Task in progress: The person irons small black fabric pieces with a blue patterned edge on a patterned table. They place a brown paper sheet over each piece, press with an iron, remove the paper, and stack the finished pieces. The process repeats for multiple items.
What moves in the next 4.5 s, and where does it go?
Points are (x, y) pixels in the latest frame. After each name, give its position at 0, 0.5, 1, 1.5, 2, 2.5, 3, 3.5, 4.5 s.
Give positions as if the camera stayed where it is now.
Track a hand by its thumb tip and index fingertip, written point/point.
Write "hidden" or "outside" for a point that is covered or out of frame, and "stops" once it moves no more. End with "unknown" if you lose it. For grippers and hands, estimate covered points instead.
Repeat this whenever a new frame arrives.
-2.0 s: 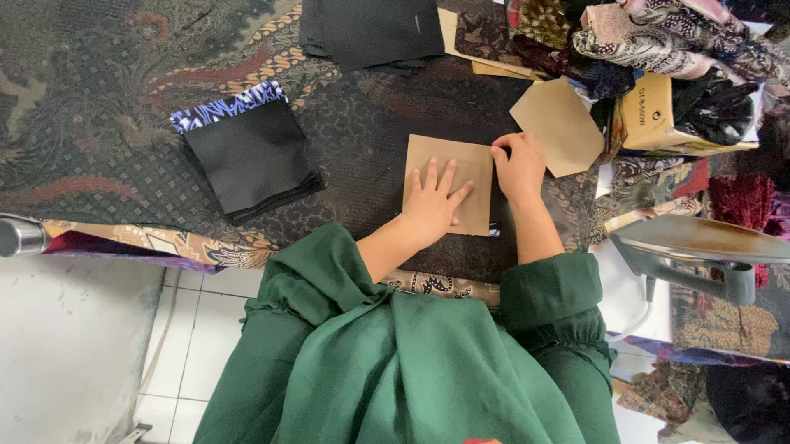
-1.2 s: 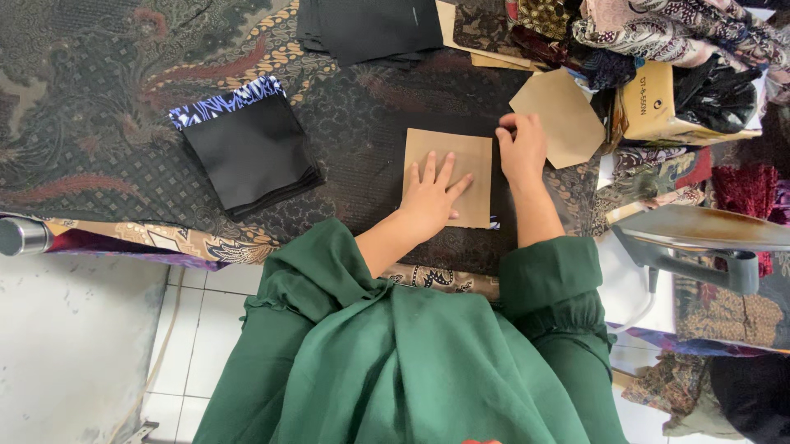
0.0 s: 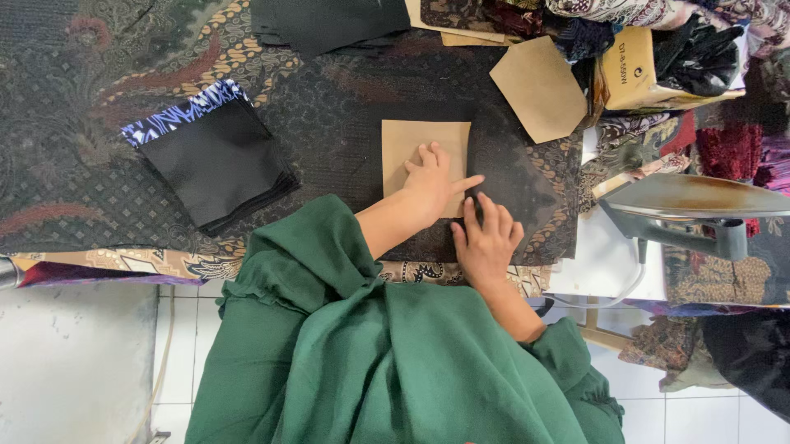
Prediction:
grey clothes iron: (688, 212) (688, 212) (553, 213) (506, 215) (503, 177) (495, 170) (492, 194) (496, 195) (499, 166)
black fabric piece with blue edge: (427, 165) (431, 166) (432, 167) (430, 108) (430, 108) (430, 108) (428, 108) (435, 110) (433, 114)
left hand: (433, 209)/(478, 174) (440, 203)/(472, 174) (443, 207)/(471, 176) (441, 194)/(470, 173) (439, 195)/(457, 162) (436, 189)/(446, 158) (459, 104)/(451, 92) (470, 118)/(468, 114) (413, 123)/(419, 103)
right hand: (457, 226)/(469, 202) (687, 230)/(760, 253) (549, 175)/(581, 158) (498, 179)/(524, 166) (495, 150)/(518, 137) (484, 127)/(509, 108) (480, 152)/(505, 137) (480, 157)/(504, 140) (480, 136)/(499, 115)

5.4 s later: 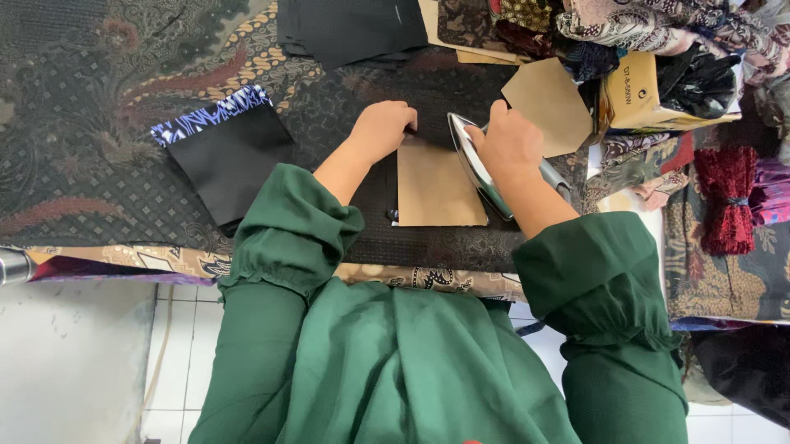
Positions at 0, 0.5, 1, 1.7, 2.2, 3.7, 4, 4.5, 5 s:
grey clothes iron: (496, 170) (460, 139) (460, 148) (469, 155) (475, 164) (445, 111) stops
black fabric piece with blue edge: (430, 133) (388, 182) (391, 186) (387, 200) (386, 210) (442, 183) stops
left hand: (404, 134)/(410, 129) (385, 151)/(389, 143) (396, 196)/(382, 187) (384, 148)/(378, 149) (394, 149)/(395, 149) (400, 215)/(389, 211) (391, 218)/(391, 216) (404, 234)/(399, 222) (438, 241)/(467, 202)
right hand: (466, 130)/(497, 122) (420, 117)/(444, 108) (413, 135)/(433, 123) (424, 138)/(445, 130) (431, 156)/(452, 143) (476, 236)/(507, 209) (461, 234)/(474, 210) (455, 241)/(466, 211) (458, 255)/(459, 227)

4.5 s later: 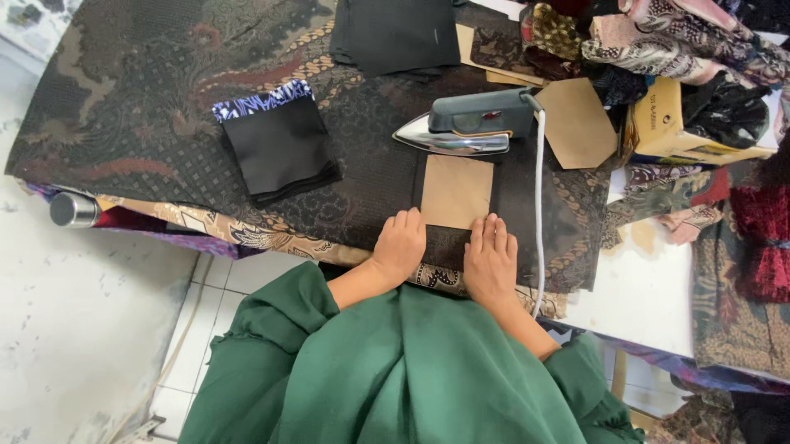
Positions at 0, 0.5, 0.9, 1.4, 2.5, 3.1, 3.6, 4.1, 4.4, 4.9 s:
grey clothes iron: (467, 125) (467, 125) (467, 125) (418, 119) (441, 130) (478, 153) (726, 213) (719, 229) stops
brown paper with clipped corners: (576, 122) (576, 122) (576, 122) (576, 122) (576, 122) (576, 122) (576, 122) (572, 97) (465, 95) (428, 111)
black fabric piece with blue edge: (457, 190) (458, 186) (421, 185) (427, 201) (411, 196) (420, 165) (424, 155) (418, 166) (419, 173) (414, 177)
left hand: (417, 231)/(415, 218) (451, 245)/(483, 210) (448, 252)/(492, 217) (461, 254)/(476, 232) (427, 237)/(420, 228) (408, 216)/(419, 195) (411, 214)/(421, 198) (407, 220)/(417, 199) (407, 227)/(416, 205) (406, 230)/(413, 207)
right hand: (467, 246)/(480, 218) (469, 261)/(472, 233) (480, 209)/(484, 197) (382, 134)/(398, 115) (424, 160)/(430, 147) (484, 147)/(497, 144) outside/(783, 231) (544, 123)/(557, 74) (470, 128)/(455, 114) (449, 145)/(426, 125)

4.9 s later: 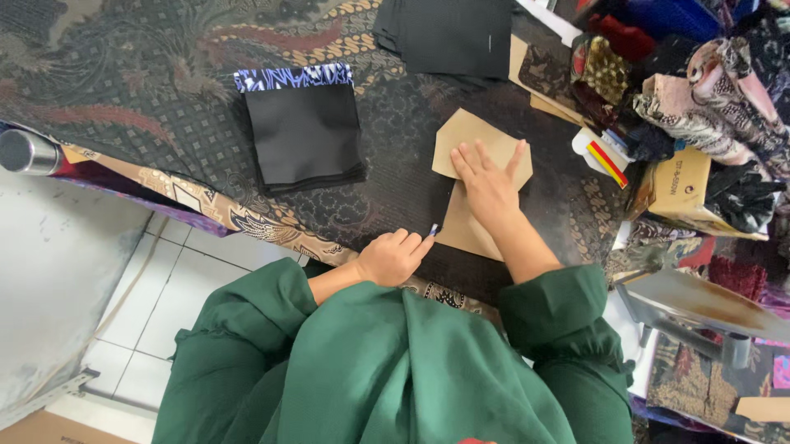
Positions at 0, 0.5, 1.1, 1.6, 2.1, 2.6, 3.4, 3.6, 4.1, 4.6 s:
square brown paper sheet: (467, 223) (467, 223) (467, 223) (467, 223) (467, 223) (476, 213) (586, 166) (578, 164) stops
brown paper with clipped corners: (481, 150) (476, 164) (527, 205) (498, 217) (606, 205) stops
black fabric piece with blue edge: (439, 207) (442, 210) (445, 197) (445, 197) (445, 197) (445, 197) (483, 211) stops
left hand: (419, 259)/(432, 237) (422, 257)/(429, 238) (422, 253)/(431, 233) (423, 250)/(430, 235) (444, 209)/(458, 174) (448, 204)/(457, 169) (429, 212)/(428, 206) (421, 240)/(429, 225) (423, 247)/(433, 229) (436, 243)/(438, 237)
right hand: (476, 177)/(457, 151) (465, 188)/(451, 163) (517, 228)/(516, 202) (518, 252)/(511, 220) (467, 257)/(476, 229) (464, 261)/(463, 237) (582, 198)/(586, 184) (550, 232)/(548, 224) (512, 274)/(505, 257) (504, 270)/(506, 262)

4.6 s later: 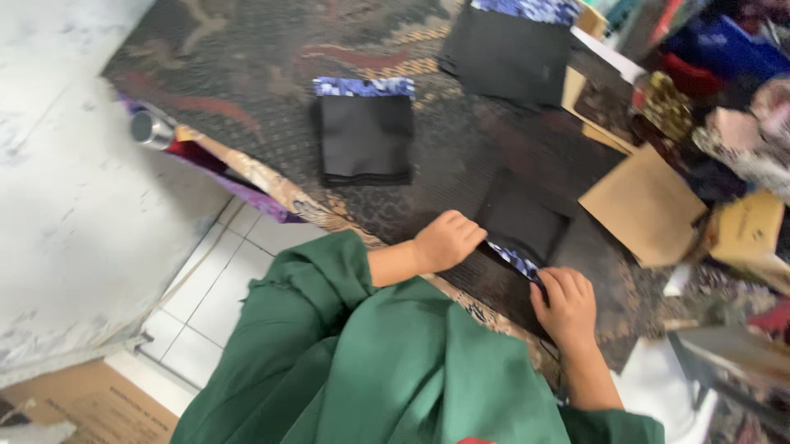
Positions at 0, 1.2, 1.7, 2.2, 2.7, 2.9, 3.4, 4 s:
black fabric piece with blue edge: (522, 224) (355, 114) (351, 105) (354, 109) (357, 117) (356, 116) (332, 113) (323, 107)
left hand: (474, 245)/(476, 240) (316, 91)/(304, 69) (324, 126)/(308, 91) (319, 135)/(305, 107) (321, 88)/(306, 88) (325, 89)/(310, 83) (321, 107)/(304, 96) (314, 97)/(299, 82)
right hand: (539, 284)/(541, 275) (393, 78)/(391, 61) (384, 153)/(379, 138) (392, 153)/(387, 143) (392, 175)/(386, 140) (385, 183)/(384, 143) (331, 96)/(317, 65) (331, 77)/(317, 67)

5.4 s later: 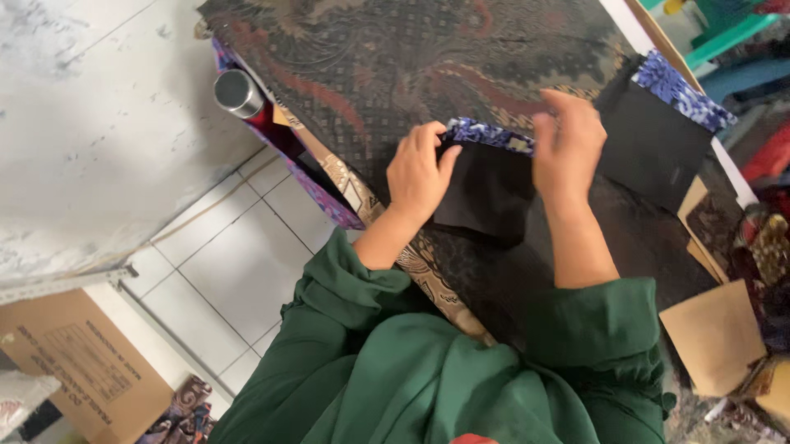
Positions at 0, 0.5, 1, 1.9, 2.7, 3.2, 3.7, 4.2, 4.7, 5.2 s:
black fabric piece with blue edge: (486, 179) (487, 183) (493, 194) (496, 179) (491, 178) stops
black fabric piece with blue edge: (660, 133) (660, 133) (660, 133) (660, 133) (660, 133) (660, 133) (660, 133) (658, 135) (624, 131) (635, 161)
left hand: (456, 145)/(441, 128) (454, 136)/(454, 129) (469, 151)/(474, 136) (448, 223)/(457, 211) (441, 210)/(447, 205) (431, 229)/(444, 215) (463, 284)/(453, 224) (643, 205)/(641, 187) (627, 178)/(615, 169) (684, 171)/(663, 169)
right hand: (541, 121)/(546, 103) (538, 159)/(551, 163) (527, 181)/(549, 153) (497, 232)/(502, 220) (503, 226)/(505, 223) (512, 241)/(516, 222) (666, 417)/(712, 421) (631, 423)/(666, 422) (622, 423)/(648, 417) (625, 423)/(653, 419)

